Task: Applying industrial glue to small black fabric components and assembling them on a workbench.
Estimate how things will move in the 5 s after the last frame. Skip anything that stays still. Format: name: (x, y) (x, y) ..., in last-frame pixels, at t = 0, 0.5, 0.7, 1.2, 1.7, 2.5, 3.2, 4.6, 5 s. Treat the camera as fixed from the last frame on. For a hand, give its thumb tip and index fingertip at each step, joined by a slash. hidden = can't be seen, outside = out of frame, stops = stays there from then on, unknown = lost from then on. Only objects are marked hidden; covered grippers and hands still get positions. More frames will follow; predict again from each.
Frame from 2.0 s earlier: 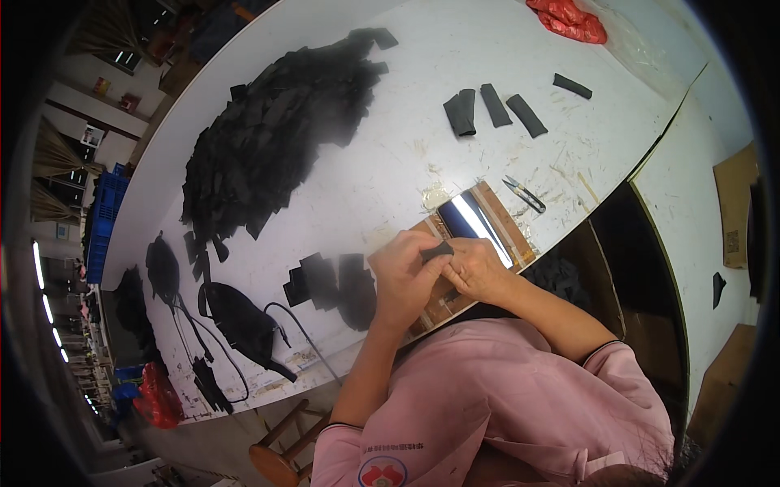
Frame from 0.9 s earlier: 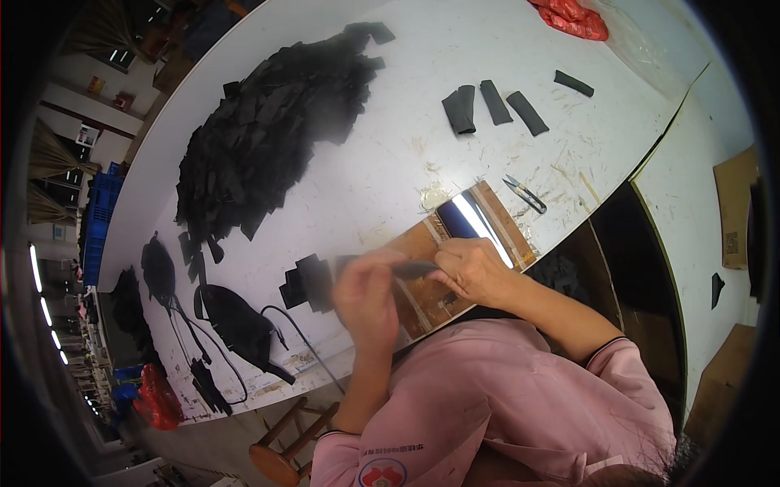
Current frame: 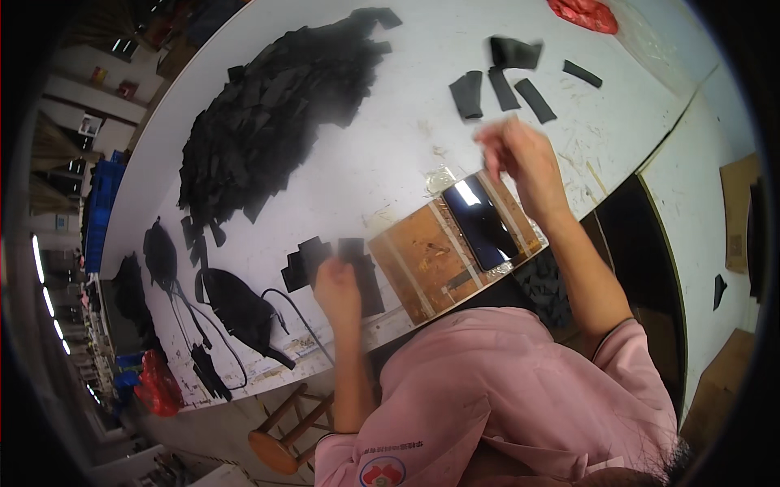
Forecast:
black fabric sleeve: (369, 290) (365, 293) (365, 299) (418, 301) (436, 292) (429, 292) (427, 293) (394, 300) (385, 295)
left hand: (348, 265)/(339, 261) (348, 284)/(343, 289) (354, 285)/(347, 288) (415, 282)/(409, 276) (425, 328)/(422, 310) (421, 323)/(423, 313) (420, 322)/(421, 313) (417, 296)/(413, 291) (413, 293)/(407, 288)
right hand: (514, 123)/(479, 152) (454, 287)/(466, 299) (446, 298)/(462, 304) (431, 309)/(423, 303) (449, 279)/(439, 284) (445, 277)/(433, 281) (443, 282)/(432, 285) (426, 302)/(428, 292) (429, 292)/(427, 286)

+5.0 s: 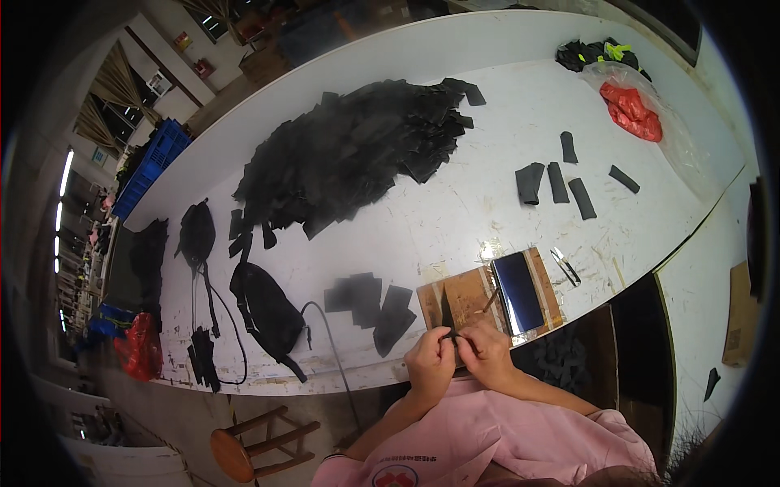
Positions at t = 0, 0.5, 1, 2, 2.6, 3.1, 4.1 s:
black fabric sleeve: (448, 321) (456, 325) (481, 363) (480, 353) (473, 301) (458, 298) (477, 303)
left hand: (448, 338)/(445, 332) (453, 347)/(449, 332) (472, 366)/(475, 343) (480, 338)/(487, 311) (466, 294)/(470, 275) (466, 298)/(468, 289) (479, 296)/(481, 284)
right hand: (464, 339)/(464, 334) (468, 341)/(467, 337) (480, 339)/(484, 347) (503, 317)/(508, 325) (482, 288)/(486, 300) (483, 311)/(497, 294) (486, 310)/(496, 304)

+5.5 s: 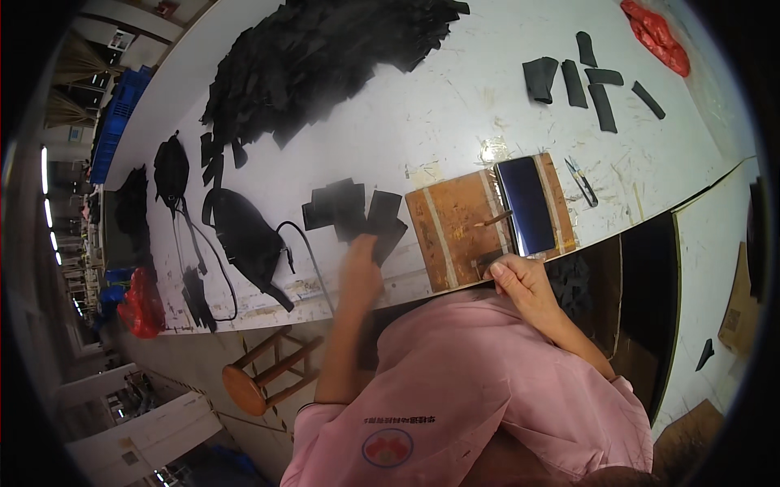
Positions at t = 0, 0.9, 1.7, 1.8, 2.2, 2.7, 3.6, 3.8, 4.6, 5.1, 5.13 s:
black fabric sleeve: (384, 211) (374, 216) (456, 280) (472, 297) (475, 307) (471, 309) (465, 307) (465, 296) (451, 241) (468, 245) (463, 245)
left hand: (369, 260)/(368, 238) (380, 258)/(378, 246) (423, 289)/(427, 276) (434, 302)/(440, 288) (442, 283)/(451, 279) (445, 287)/(449, 284) (444, 298)/(450, 291) (442, 297)/(445, 291) (442, 272)/(434, 259) (442, 267)/(436, 243) (444, 268)/(435, 241)
right hand: (496, 266)/(493, 278) (474, 280)/(481, 285) (470, 294)/(467, 273) (466, 299)/(461, 270) (476, 298)/(476, 300) (474, 300)/(476, 300) (468, 301)/(476, 296) (468, 288)/(472, 276) (466, 267)/(464, 259) (467, 263)/(470, 273) (467, 263)/(470, 273)

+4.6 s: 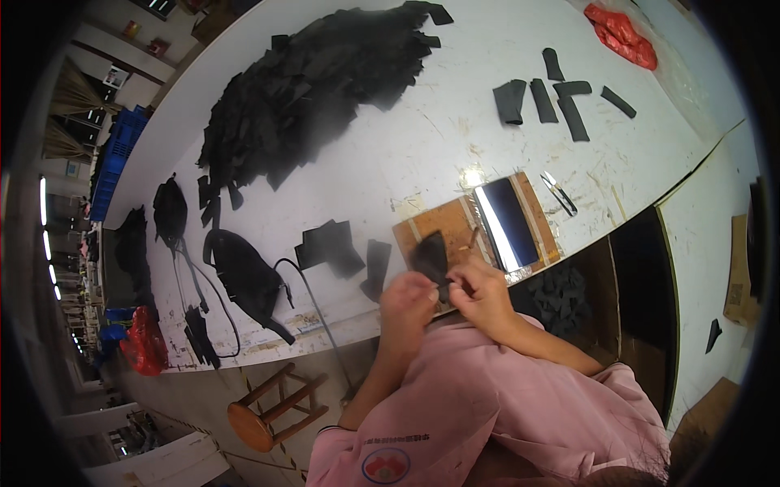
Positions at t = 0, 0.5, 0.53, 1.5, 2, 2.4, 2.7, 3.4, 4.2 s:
black fabric sleeve: (430, 259) (453, 258) (449, 259) (463, 284) (475, 303) (472, 254) (461, 230) stops
left hand: (431, 292)/(423, 281) (431, 288)/(423, 265) (433, 289)/(421, 263) (448, 283)/(452, 266) (463, 308)/(467, 284) (433, 246)/(474, 240) (444, 211)/(455, 207) (453, 231)/(457, 212) (480, 239)/(481, 230)
right hand: (454, 286)/(451, 279) (453, 282)/(457, 291) (453, 281)/(458, 291) (470, 280)/(476, 281) (481, 290)/(480, 298) (488, 233)/(490, 247) (477, 214)/(480, 232) (476, 215)/(477, 223) (469, 242)/(476, 241)

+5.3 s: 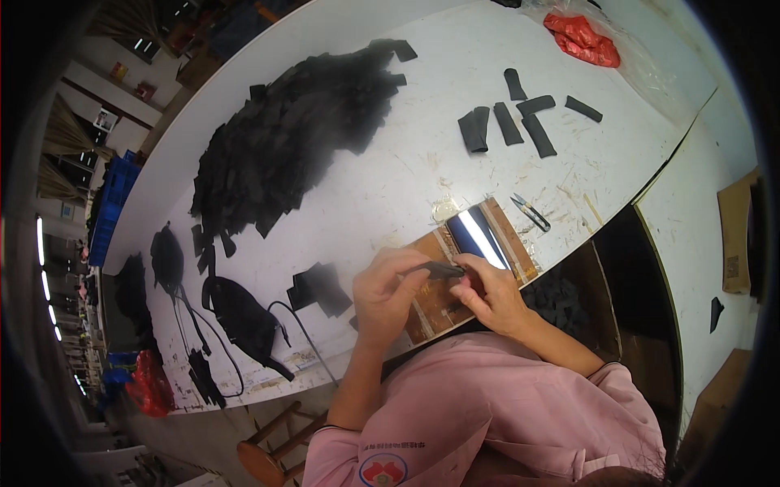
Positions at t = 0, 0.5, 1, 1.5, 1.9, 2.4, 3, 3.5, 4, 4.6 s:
black fabric sleeve: (436, 270) (446, 267) (477, 172) (523, 126) stops
black fabric sleeve: (355, 319) (355, 319) (355, 319) (386, 298) (432, 304) (446, 300) (444, 303) (446, 309) (435, 319) (438, 292)
left hand: (424, 272)/(423, 262) (423, 268)/(421, 264) (357, 294)/(347, 289) (386, 299)/(376, 289) (422, 308)/(409, 293) (425, 302)/(421, 300) (426, 306)/(427, 309) (417, 315)/(420, 309) (413, 328)/(415, 321) (429, 319)/(423, 310)
right hand: (456, 285)/(459, 270) (463, 283)/(463, 282) (462, 221)/(457, 234) (437, 314)/(438, 311) (443, 303)/(445, 303) (458, 303)/(459, 301) (466, 316)/(461, 303) (463, 328)/(455, 314) (451, 339)/(444, 325) (437, 319)/(436, 306)

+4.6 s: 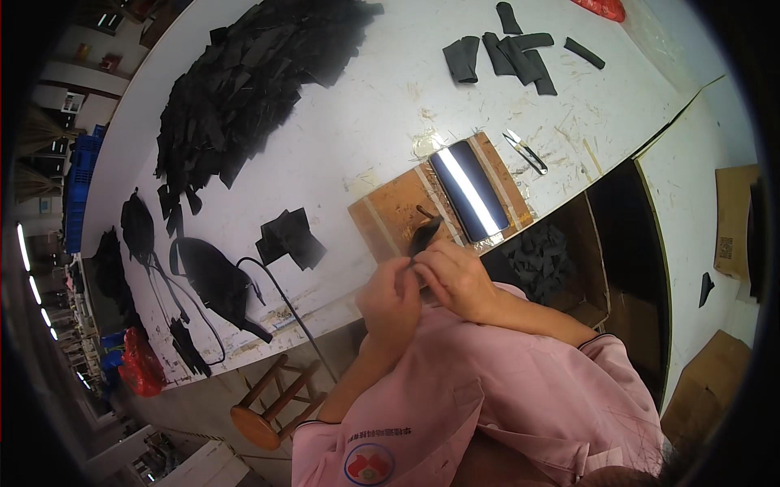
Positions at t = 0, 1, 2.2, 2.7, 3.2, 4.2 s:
black fabric sleeve: (423, 241) (417, 298) (396, 202) (420, 215) (397, 211) (383, 214)
left hand: (413, 270)/(405, 260) (420, 302)/(420, 266) (367, 196)/(380, 168) (389, 209)/(388, 172) (372, 198)/(375, 164) (371, 205)/(384, 179)
right hand: (421, 271)/(420, 256) (424, 259)/(430, 274) (406, 178)/(418, 203) (415, 182)/(423, 199) (409, 184)/(422, 200) (405, 191)/(416, 204)

